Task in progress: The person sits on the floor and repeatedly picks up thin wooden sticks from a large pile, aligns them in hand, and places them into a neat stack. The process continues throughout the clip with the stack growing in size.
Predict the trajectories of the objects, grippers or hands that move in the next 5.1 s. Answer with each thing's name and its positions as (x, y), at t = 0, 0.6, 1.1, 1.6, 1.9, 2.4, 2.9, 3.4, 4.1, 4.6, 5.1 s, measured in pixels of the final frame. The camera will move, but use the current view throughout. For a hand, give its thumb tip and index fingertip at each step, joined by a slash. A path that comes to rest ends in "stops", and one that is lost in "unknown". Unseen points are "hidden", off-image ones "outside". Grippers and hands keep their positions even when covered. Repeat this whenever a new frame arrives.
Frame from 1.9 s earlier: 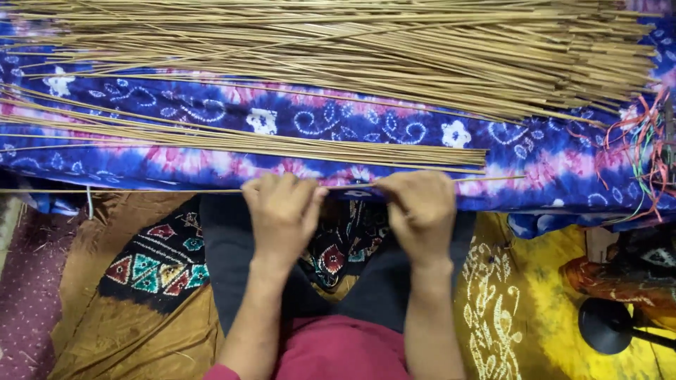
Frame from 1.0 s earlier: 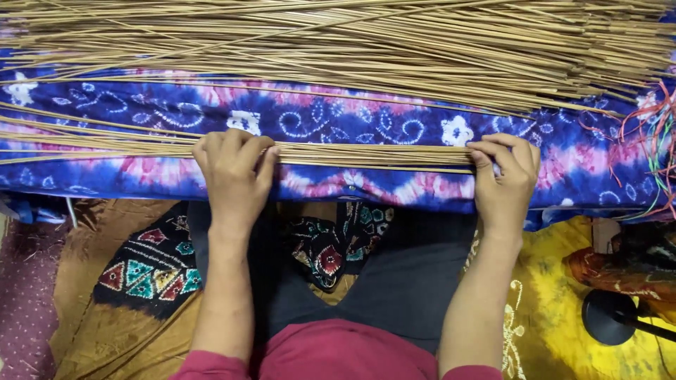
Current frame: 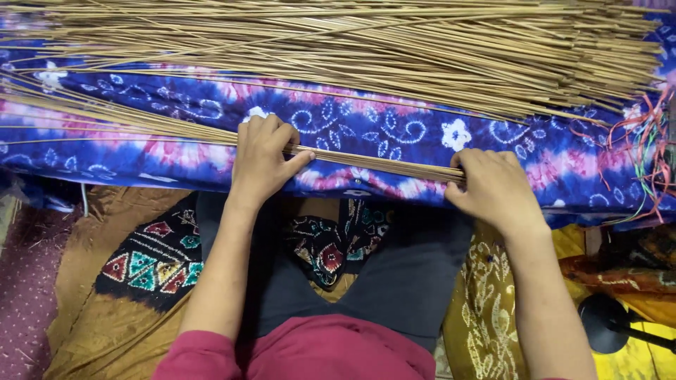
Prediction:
small bundle of thin wooden sticks: (227, 137) (220, 138) (225, 138) (236, 123) (252, 124) (245, 127) stops
left hand: (316, 154)/(293, 147) (316, 157)/(291, 149) (317, 153)/(294, 145) (296, 114)/(281, 127) (295, 112)/(283, 132) (289, 119)/(284, 141) (304, 118)/(276, 132) (297, 126)/(279, 129) (320, 134)/(283, 125) stops
right hand: (451, 186)/(458, 167) (444, 198)/(460, 188) (457, 177)/(465, 163) (434, 158)/(446, 136) (529, 119)/(476, 107) (520, 128)/(471, 115) (488, 132)/(470, 120) (475, 134)/(470, 114) (471, 146)/(474, 113) (455, 139)/(461, 117) (453, 140)/(468, 112)

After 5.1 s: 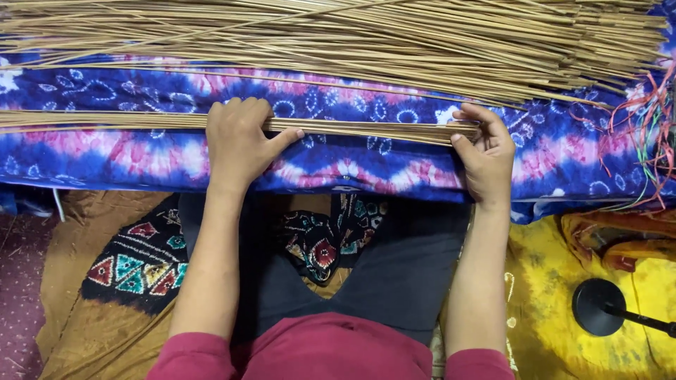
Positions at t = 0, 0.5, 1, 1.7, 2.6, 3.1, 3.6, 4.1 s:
small bundle of thin wooden sticks: (220, 122) (218, 122) (213, 127) (207, 131) (216, 124) (215, 116) (215, 125) (216, 123)
left hand: (307, 132)/(267, 126) (307, 131)/(267, 124) (307, 134)/(266, 133) (310, 132)/(268, 136) (317, 143)/(277, 131) (305, 126)/(268, 125) (310, 136)/(270, 139) (308, 133)/(269, 134)
right hand: (450, 134)/(466, 104) (441, 135)/(450, 116) (441, 128)/(443, 121) (414, 138)/(425, 121) (447, 121)/(442, 144) (453, 126)/(440, 132) (466, 120)/(447, 132) (519, 112)/(452, 101)

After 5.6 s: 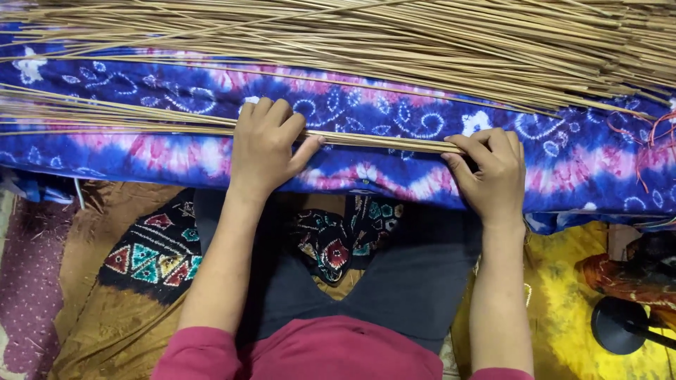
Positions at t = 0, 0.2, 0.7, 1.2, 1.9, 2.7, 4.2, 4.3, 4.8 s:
small bundle of thin wooden sticks: (235, 127) (236, 129) (235, 130) (234, 129) (235, 131) (221, 133) stops
thin wooden stick: hidden hidden hidden hidden (320, 82) (270, 124) (323, 179) (313, 181) (215, 206)
left hand: (327, 132)/(295, 134) (321, 127)/(296, 133) (325, 134)/(302, 129) (319, 124)/(297, 123) (317, 122)/(293, 108) (318, 124)/(307, 118) (245, 175)/(229, 185) (238, 177)/(224, 183) (283, 196)/(275, 203)
right hand: (443, 151)/(448, 141) (439, 155)/(446, 141) (436, 161)/(444, 145) (459, 145)/(452, 143) (443, 118)/(439, 103) (389, 138)/(385, 134) (437, 193)/(431, 198) (437, 191)/(438, 194) (389, 209)/(391, 215)

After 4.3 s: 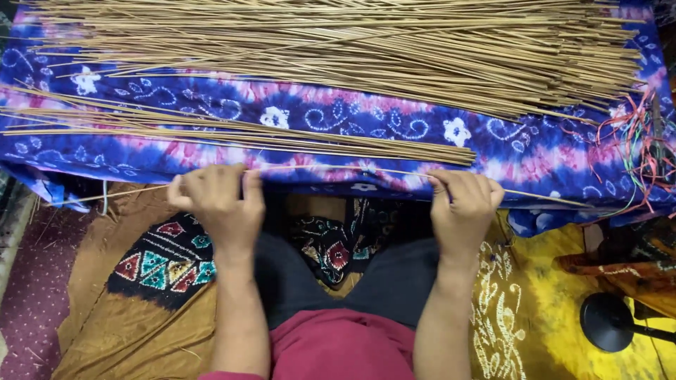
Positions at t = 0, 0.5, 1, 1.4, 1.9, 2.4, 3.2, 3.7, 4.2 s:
thin wooden stick: (322, 167) (239, 186) (277, 200) (372, 193) (353, 196) (266, 198) (232, 189) (228, 196) (225, 196)
left hand: (258, 164)/(245, 170) (296, 180)/(289, 187) (342, 194)/(336, 197) (347, 191)/(335, 196) (336, 192)/(332, 197) (336, 193)/(334, 196) (279, 182)/(272, 190) (316, 189)/(305, 193) (317, 189)/(309, 193)
right hand: (427, 174)/(428, 176) (387, 189)/(389, 195) (348, 194)/(345, 196) (359, 187)/(357, 191) (360, 188)/(357, 196) (362, 195)/(363, 196) (436, 193)/(454, 179) (423, 194)/(430, 186) (422, 190)/(416, 192)

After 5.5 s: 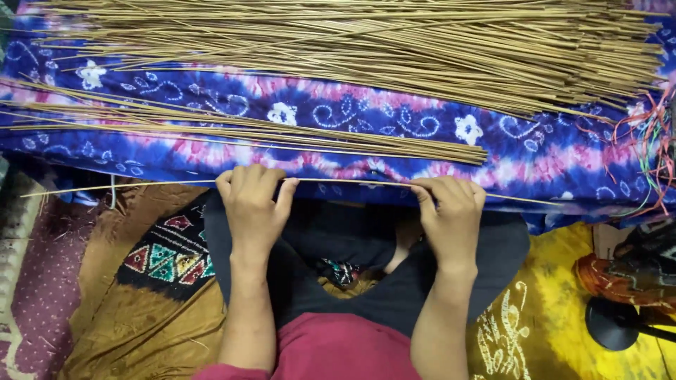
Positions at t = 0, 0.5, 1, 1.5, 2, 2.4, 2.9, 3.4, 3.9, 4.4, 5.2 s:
thin wooden stick: (294, 179) (282, 185) (291, 182) (284, 183) (327, 176) (331, 173) (318, 174) (288, 184) (217, 190) (287, 182) (316, 189)
left hand: (297, 179)/(285, 179) (316, 184)/(306, 186) (312, 178)/(305, 184) (329, 186)/(314, 186) (291, 166)/(281, 176) (294, 174)/(286, 173) (319, 171)/(314, 172) (333, 184)/(326, 186) (349, 191)/(341, 188) (324, 179)/(319, 180) (331, 186)/(322, 189)
right hand: (409, 186)/(411, 187) (382, 195)/(380, 198) (407, 179)/(400, 183) (403, 191)/(394, 191) (414, 187)/(412, 187) (416, 182)/(414, 179) (414, 181)/(411, 182) (384, 184)/(379, 185) (369, 188)/(368, 190) (393, 186)/(387, 190) (369, 190)/(366, 190)

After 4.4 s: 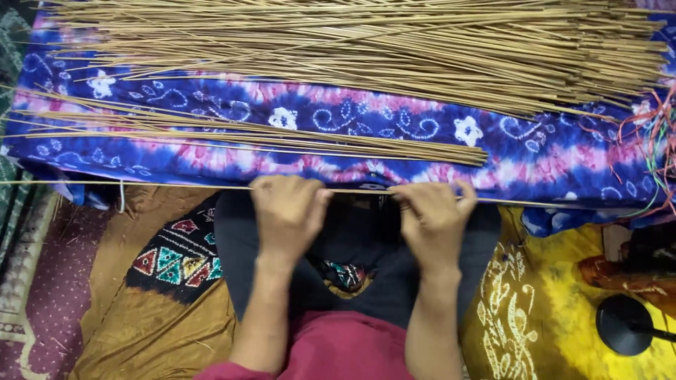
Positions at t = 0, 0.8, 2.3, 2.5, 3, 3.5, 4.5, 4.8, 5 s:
thin wooden stick: (290, 189) (320, 196) (245, 189) (245, 189) (244, 188) (244, 183) (251, 195) stops
left hand: (327, 186)/(322, 187) (334, 193)/(326, 196) (310, 184)/(293, 188) (320, 185)/(306, 189) (332, 186)/(323, 189) (337, 185)/(331, 184) (323, 194)/(309, 191) stops
right hand: (397, 192)/(390, 196) (372, 196)/(369, 196) (413, 189)/(415, 187) (412, 189)/(420, 185) (390, 199)/(400, 194) (393, 192)/(402, 191) (410, 196)/(415, 201) (402, 199)/(411, 200) (391, 202)/(405, 197)

